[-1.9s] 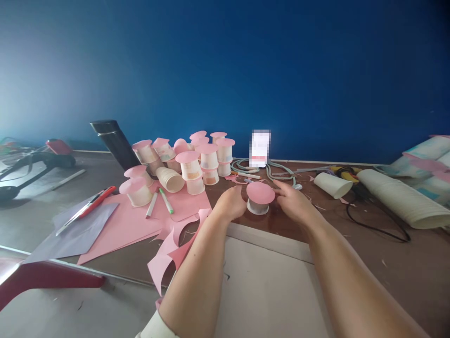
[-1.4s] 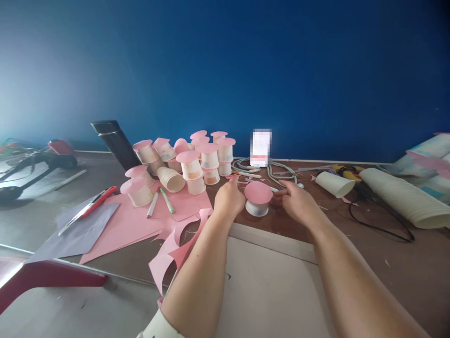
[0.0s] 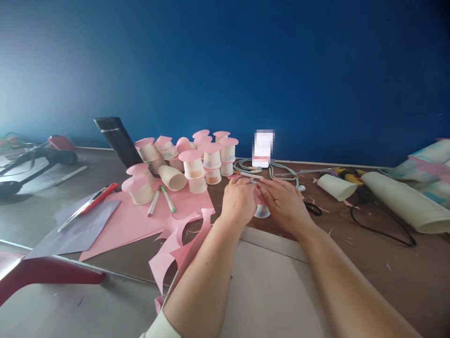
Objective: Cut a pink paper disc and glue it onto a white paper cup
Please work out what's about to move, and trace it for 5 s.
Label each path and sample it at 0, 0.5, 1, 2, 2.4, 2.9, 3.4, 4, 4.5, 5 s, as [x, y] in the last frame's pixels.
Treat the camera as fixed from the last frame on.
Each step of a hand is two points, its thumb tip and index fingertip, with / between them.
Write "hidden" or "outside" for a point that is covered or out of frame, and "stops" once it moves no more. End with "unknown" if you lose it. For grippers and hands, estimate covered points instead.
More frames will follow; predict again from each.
left hand: [251, 190]/[258, 190] [252, 191]/[258, 193] [252, 187]/[258, 181] [263, 195]/[262, 190] [262, 195]/[261, 192] [265, 197]/[262, 184] [270, 208]/[253, 174] [266, 204]/[253, 170] [263, 195]/[260, 183] [263, 195]/[260, 185]
right hand: [262, 188]/[255, 184] [262, 188]/[255, 184] [272, 181]/[266, 175] [265, 193]/[261, 180] [264, 192]/[261, 181] [288, 179]/[282, 174] [281, 186]/[274, 182] [278, 184]/[272, 169] [265, 190]/[259, 177] [265, 191]/[260, 176]

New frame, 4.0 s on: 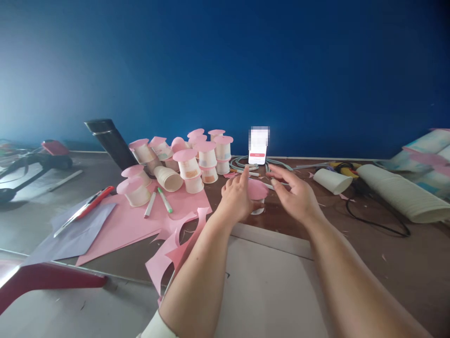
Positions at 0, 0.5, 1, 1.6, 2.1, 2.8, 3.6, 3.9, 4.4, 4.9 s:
left hand: [262, 201]/[248, 168] [259, 192]/[255, 180] [259, 192]/[255, 182] [259, 192]/[256, 183] [259, 191]/[254, 179] [258, 190]/[254, 182] [244, 182]/[243, 185] [248, 183]/[245, 194] [246, 187]/[243, 194] [247, 188]/[243, 195]
right hand: [272, 180]/[267, 166] [260, 187]/[254, 174] [260, 188]/[255, 173] [259, 187]/[256, 169] [261, 188]/[256, 173] [265, 189]/[259, 175] [272, 182]/[273, 174] [266, 184]/[266, 178] [263, 183]/[264, 179] [262, 184]/[260, 183]

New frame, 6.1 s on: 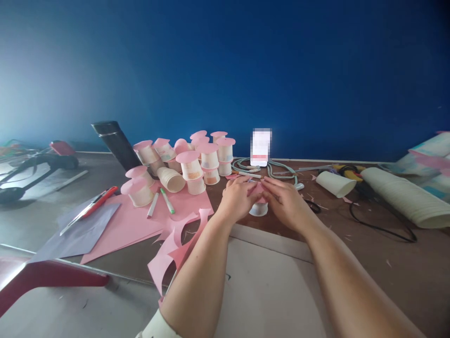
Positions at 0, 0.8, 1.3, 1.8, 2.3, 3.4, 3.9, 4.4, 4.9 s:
pink paper disc: [257, 190] [260, 192] [260, 192] [260, 192] [261, 192] [261, 189] [241, 182] [235, 186] [227, 191]
white glue stick: [300, 187] [300, 187] [300, 187] [299, 185] [298, 183] [293, 171] [292, 176] [286, 180] [281, 182]
left hand: [262, 192]/[263, 190] [259, 188]/[260, 178] [245, 179]/[249, 179] [246, 179]/[249, 181] [250, 183]/[246, 185] [251, 183]/[251, 184] [229, 184]/[223, 177] [248, 179]/[248, 179] [268, 200]/[260, 185]
right hand: [263, 190]/[256, 182] [287, 180]/[283, 176] [271, 188]/[267, 182] [281, 182]/[285, 186] [287, 179]/[290, 182] [290, 175]/[286, 173] [283, 177]/[284, 178] [275, 182]/[275, 181] [270, 185]/[272, 183]

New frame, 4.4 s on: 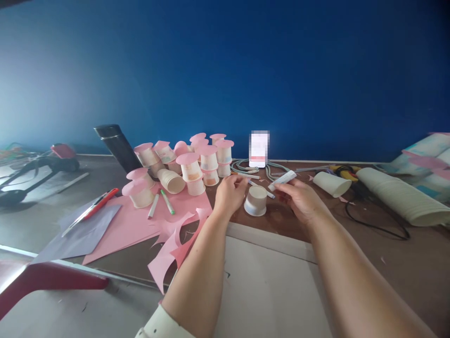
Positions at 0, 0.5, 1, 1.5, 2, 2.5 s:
pink paper disc: [233, 187] [226, 192] [226, 192] [226, 192] [226, 192] hidden
white glue stick: [283, 180] [279, 182] [280, 176] [277, 176] [278, 179] [273, 179]
left hand: [246, 180]/[246, 180] [266, 200]/[258, 185] [272, 187]/[267, 175] [268, 183]/[265, 180] [268, 186]/[267, 183] [262, 184]/[261, 183]
right hand: [272, 183]/[273, 181] [268, 185]/[270, 183] [277, 175]/[274, 173] [289, 167]/[285, 162] [291, 164]/[286, 175] [288, 164]/[281, 173]

